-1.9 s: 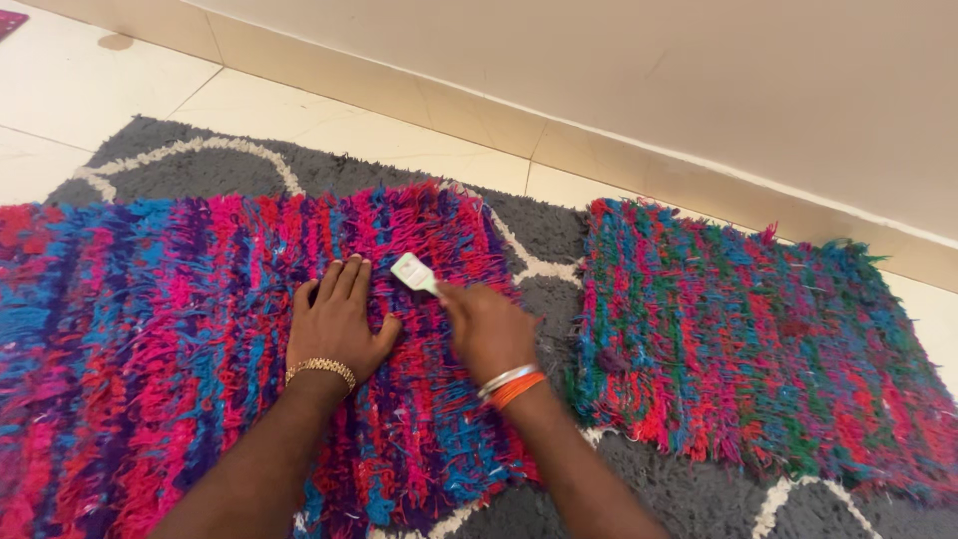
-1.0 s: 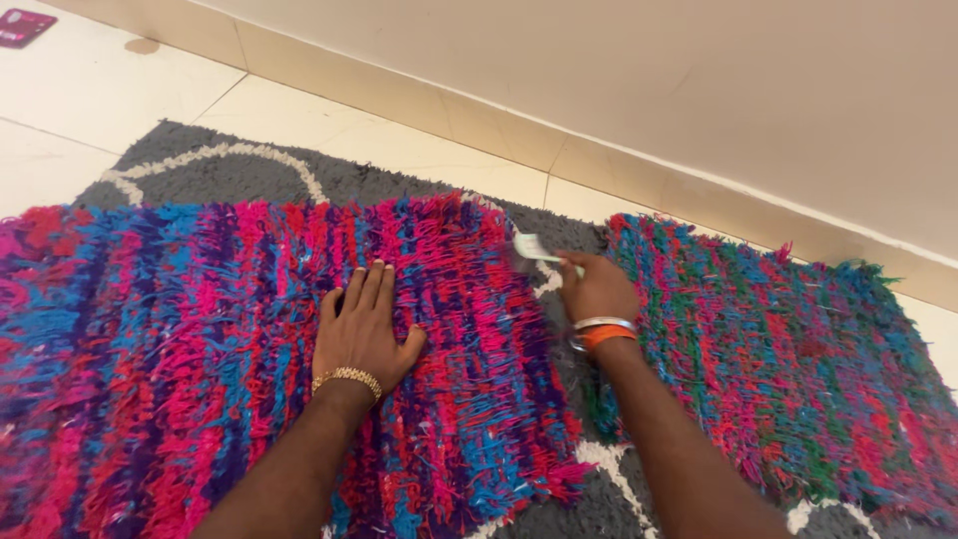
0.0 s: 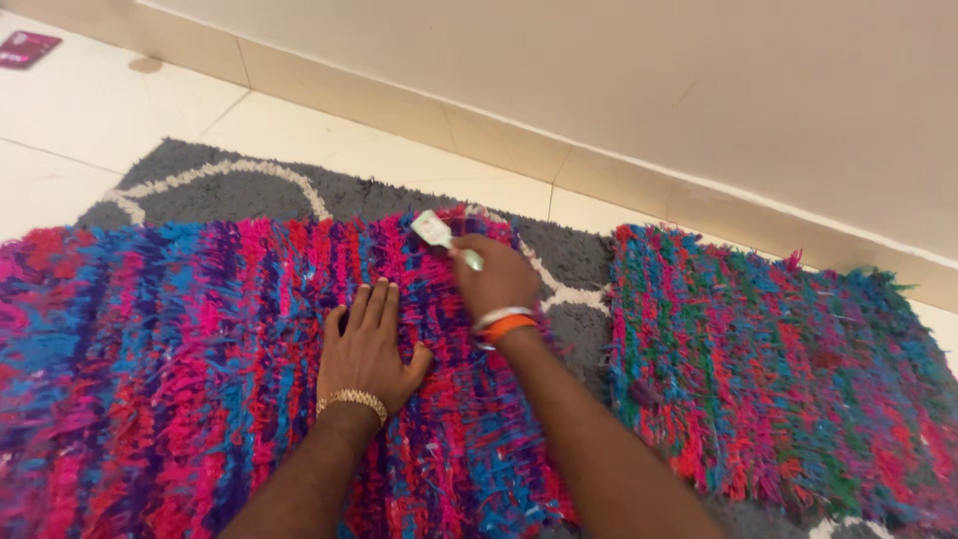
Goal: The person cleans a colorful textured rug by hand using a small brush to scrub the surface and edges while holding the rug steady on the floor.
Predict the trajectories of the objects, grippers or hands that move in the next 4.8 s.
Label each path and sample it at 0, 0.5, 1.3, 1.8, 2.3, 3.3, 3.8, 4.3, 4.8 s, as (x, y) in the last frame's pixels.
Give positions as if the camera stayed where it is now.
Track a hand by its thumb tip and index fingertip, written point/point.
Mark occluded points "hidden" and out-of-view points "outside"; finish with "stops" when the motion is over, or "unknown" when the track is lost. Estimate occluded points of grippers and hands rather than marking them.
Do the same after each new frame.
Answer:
small pale green scrub brush: (446, 240) (517, 209) (622, 357) (587, 350) (673, 214) (491, 395) (462, 403) (444, 412) (446, 400)
pink, purple and blue striped shaggy rug: (262, 382) (262, 382) (262, 382) (296, 362) (325, 321) (249, 356) stops
left hand: (422, 345)/(387, 282) (424, 341)/(390, 281) (414, 317)/(389, 278) (382, 199)/(366, 185) (345, 125)/(291, 77) (391, 450)/(369, 380) (389, 448)/(364, 379) stops
right hand: (465, 250)/(470, 242) (522, 222)/(528, 217) (597, 394)/(595, 378) (531, 422)/(558, 406) (614, 273)/(645, 249) (516, 414)/(515, 415) (495, 421)/(501, 418) (482, 425)/(493, 428) (490, 413)/(491, 405)

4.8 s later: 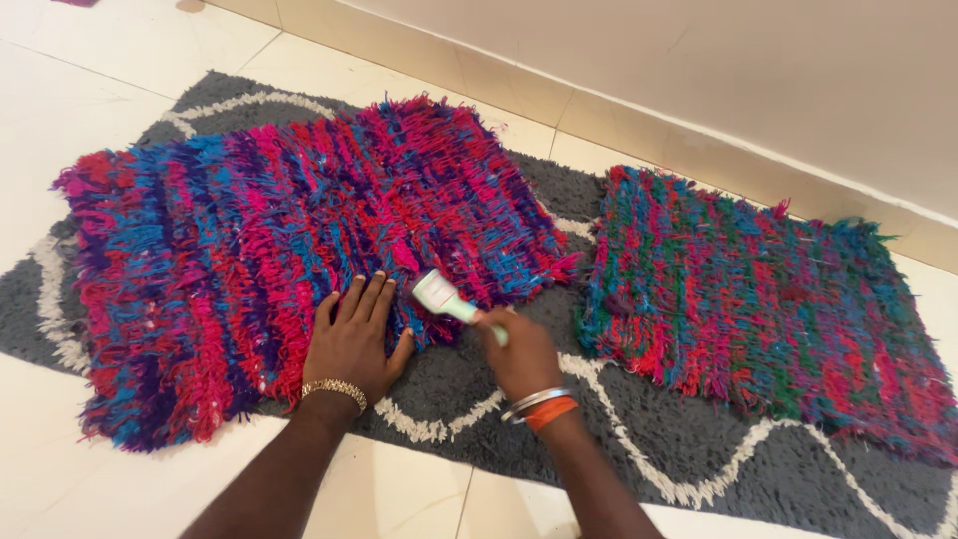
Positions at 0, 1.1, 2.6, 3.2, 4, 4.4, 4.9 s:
small pale green scrub brush: (458, 307) (484, 302) (573, 273) (539, 263) (482, 282) (545, 256) (533, 248)
right hand: (495, 318)/(496, 315) (507, 312)/(521, 322) (576, 298)/(591, 280) (547, 280)/(546, 268) (503, 291)/(499, 284) (567, 269)/(561, 259) (572, 273)/(550, 258)

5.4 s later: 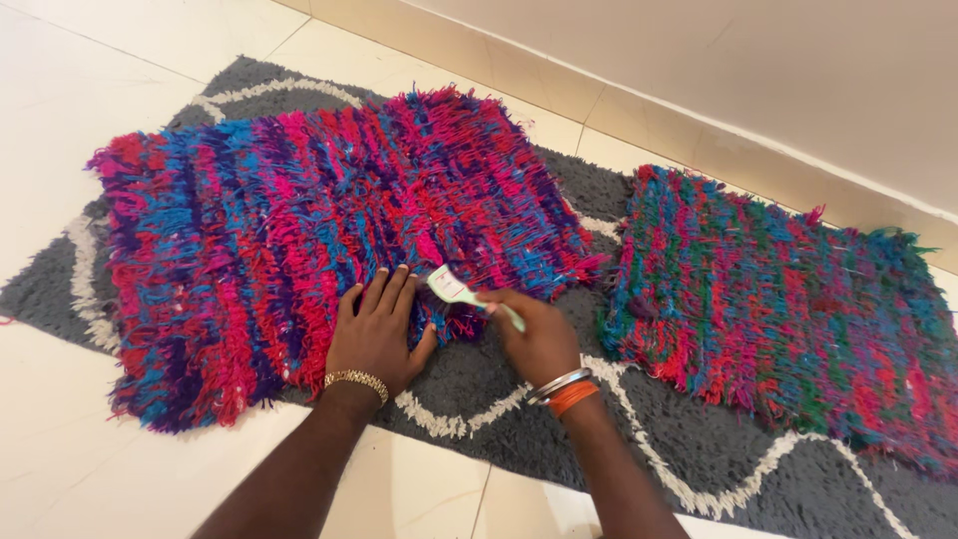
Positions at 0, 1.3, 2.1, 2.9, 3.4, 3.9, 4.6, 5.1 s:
small pale green scrub brush: (470, 296) (497, 285) (475, 280) (501, 316) (619, 287) (596, 280) (586, 276) (543, 280)
pink, purple and blue striped shaggy rug: (332, 238) (332, 238) (343, 232) (335, 265) stops
left hand: (431, 328)/(410, 274) (431, 328)/(409, 275) (419, 323)/(418, 303) (432, 336)/(412, 277) (430, 337)/(410, 281) stops
right hand: (503, 298)/(494, 288) (523, 305)/(519, 281) (510, 298)/(508, 290) (524, 345)/(523, 346) (617, 302)/(619, 284) (608, 298)/(602, 283) (594, 295)/(593, 280) (568, 294)/(562, 286)

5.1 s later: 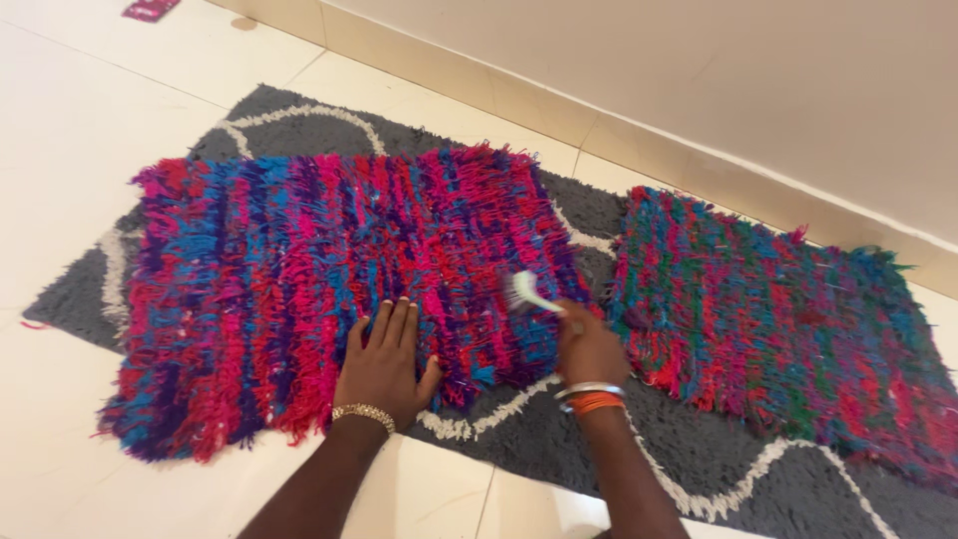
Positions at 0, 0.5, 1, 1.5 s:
small pale green scrub brush: (539, 299) (473, 319) (468, 327) (555, 300)
right hand: (563, 314)/(556, 306) (501, 331)/(495, 318) (496, 338)/(491, 319) (561, 321)/(563, 303)

